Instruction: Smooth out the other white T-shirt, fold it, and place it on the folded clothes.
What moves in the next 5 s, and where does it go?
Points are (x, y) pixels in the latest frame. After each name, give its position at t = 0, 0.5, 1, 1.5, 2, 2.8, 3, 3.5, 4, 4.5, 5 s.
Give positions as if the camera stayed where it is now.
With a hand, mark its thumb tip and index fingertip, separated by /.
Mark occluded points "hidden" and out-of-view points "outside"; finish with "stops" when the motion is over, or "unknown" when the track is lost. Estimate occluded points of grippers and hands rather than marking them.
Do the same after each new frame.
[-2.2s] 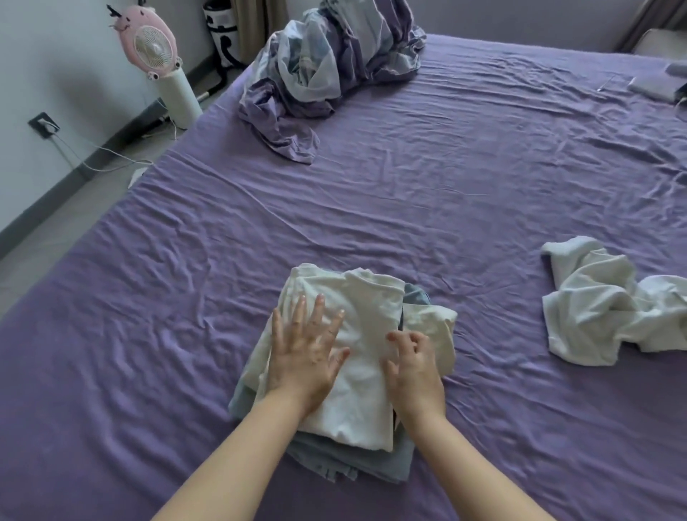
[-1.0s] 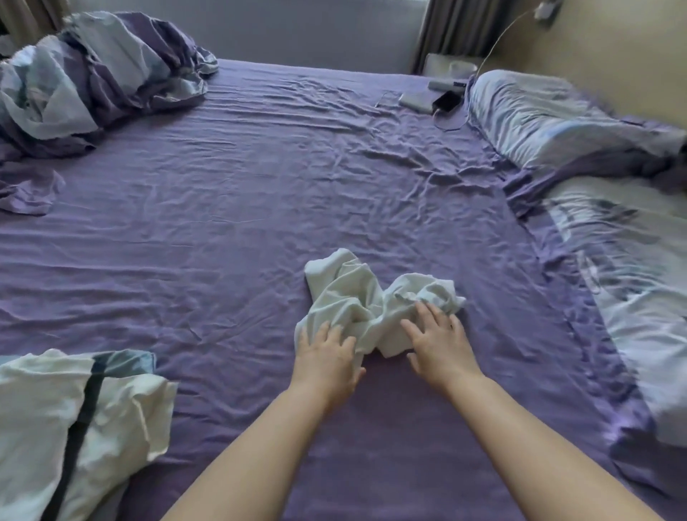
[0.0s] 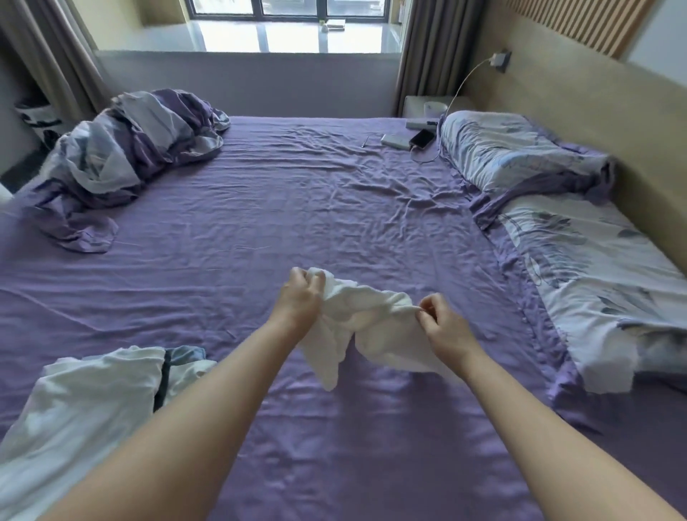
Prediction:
white T-shirt: (367, 322) (287, 471) outside outside outside outside outside outside hidden hidden outside
left hand: (322, 269)/(313, 280) (256, 236)/(242, 232) unknown
right hand: (416, 310)/(418, 313) (303, 327)/(311, 290) unknown

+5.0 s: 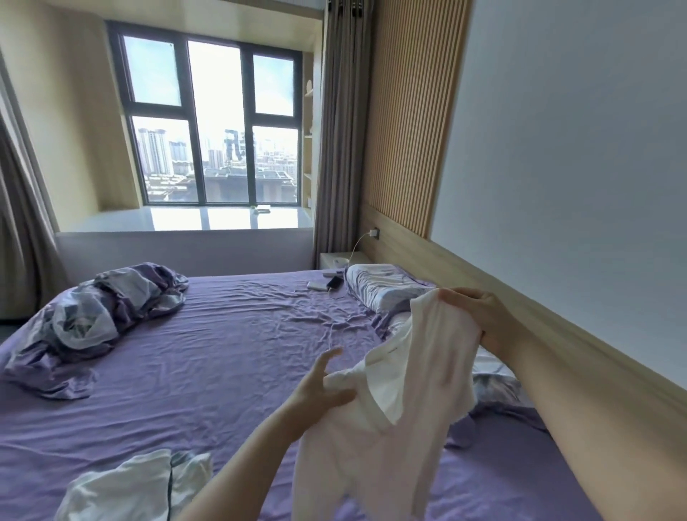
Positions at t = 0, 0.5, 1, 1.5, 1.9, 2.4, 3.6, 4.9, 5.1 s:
white T-shirt: (392, 424) (354, 503) outside (329, 517) (322, 504) (316, 500) (318, 517) (319, 490) (317, 495)
left hand: (354, 391)/(348, 357) (288, 409)/(300, 411) (268, 387)/(271, 404) (266, 432)/(264, 448) (267, 418)/(260, 432) (286, 437)/(281, 420) (321, 502)/(318, 476) (234, 447)/(226, 444) (230, 452)/(235, 440)
right hand: (438, 292)/(434, 294) (410, 382)/(410, 385) (386, 375)/(389, 383) (353, 420)/(353, 423) (347, 405)/(346, 408) (346, 432)/(348, 413) (370, 432)/(377, 437) (252, 484)/(256, 469) (240, 487)/(249, 460)

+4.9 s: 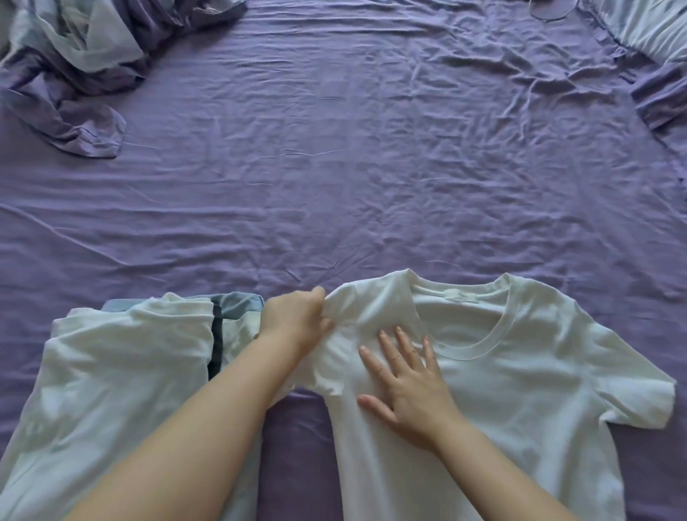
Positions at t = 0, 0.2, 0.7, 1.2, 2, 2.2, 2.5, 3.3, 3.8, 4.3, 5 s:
white T-shirt: (478, 419) (472, 422) (461, 466) (461, 466) (476, 494) (479, 504) outside outside (486, 502) (485, 506) (467, 488)
left hand: (329, 311)/(316, 302) (323, 316)/(332, 295) (390, 491)/(388, 458) outside/(392, 472) outside outside outside outside outside outside outside
right hand: (360, 393)/(367, 351) (339, 387)/(354, 333) (486, 476)/(486, 453) outside/(589, 490) outside outside outside outside outside outside outside

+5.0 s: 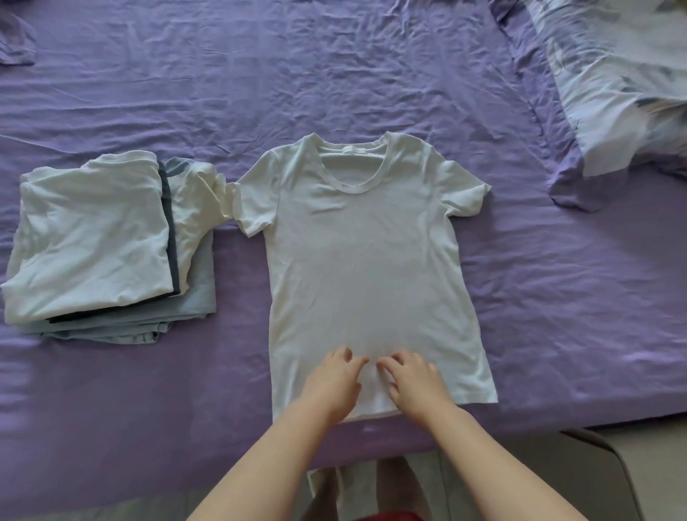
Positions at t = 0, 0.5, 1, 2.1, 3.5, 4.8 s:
white T-shirt: (367, 277) (367, 277) (358, 253) (356, 245) (351, 230) (368, 257)
left hand: (358, 377)/(365, 354) (399, 272)/(392, 234) (430, 204)/(433, 192) (398, 184)/(391, 171) (236, 176)/(232, 180) (356, 272)/(347, 252)
right hand: (386, 377)/(376, 359) (400, 257)/(399, 225) (460, 183)/(463, 163) (410, 213)/(407, 186) (252, 217)/(258, 197) (360, 279)/(357, 252)

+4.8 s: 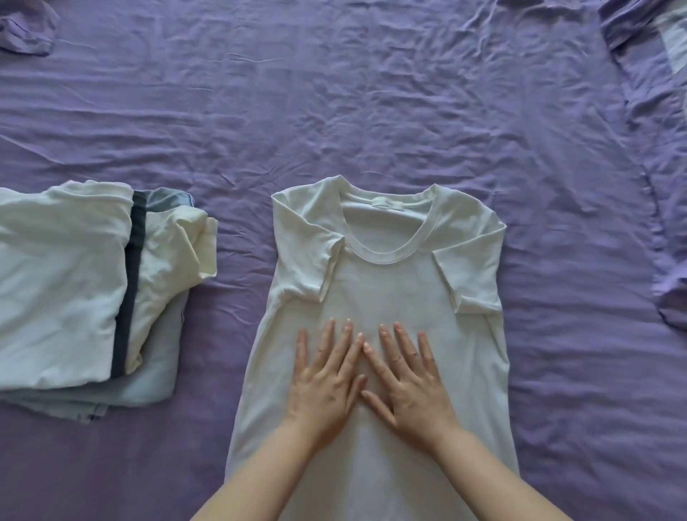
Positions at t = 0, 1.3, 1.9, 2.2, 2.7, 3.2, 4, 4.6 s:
white T-shirt: (381, 354) (377, 406) (375, 374) (388, 334) (384, 278) (383, 258) (381, 274) (374, 275)
left hand: (361, 375)/(355, 338) outside (328, 427)/(310, 420) (323, 298)/(302, 295) (330, 193)/(307, 196) (306, 173)/(289, 169) (378, 245)/(367, 214) (490, 366)/(476, 315)
right hand: (365, 386)/(368, 343) outside (428, 440)/(431, 431) (448, 314)/(468, 319) (431, 200)/(444, 194) (443, 171)/(460, 183) (418, 231)/(423, 202) (460, 234)/(478, 190)

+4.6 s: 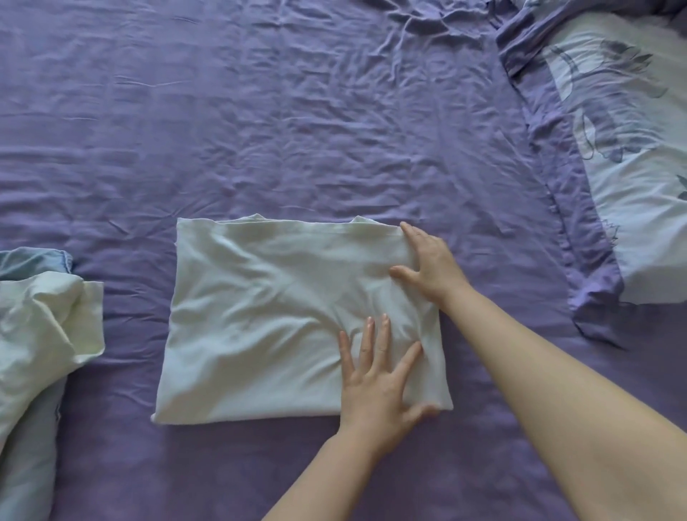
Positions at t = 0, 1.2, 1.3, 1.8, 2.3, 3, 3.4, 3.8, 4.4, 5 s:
white T-shirt: (303, 322) (261, 324) (262, 324) (250, 325) (248, 325) (229, 332) outside outside outside outside
stack of folded clothes: (32, 360) (32, 360) (32, 360) (32, 360) (32, 360) (32, 360) (32, 360) (32, 360) (32, 360) (101, 383)
left hand: (431, 409)/(413, 351) (274, 360)/(230, 331) (267, 348)/(231, 318) (209, 374)/(199, 323) (193, 349)/(169, 323) (157, 328)/(174, 336) outside outside outside outside
right hand: (390, 267)/(403, 219) (276, 274)/(234, 273) (265, 265)/(236, 258) (241, 234)/(224, 237) (242, 287)/(248, 246) (265, 302)/(278, 270) outside/(6, 200) outside outside outside/(67, 352)

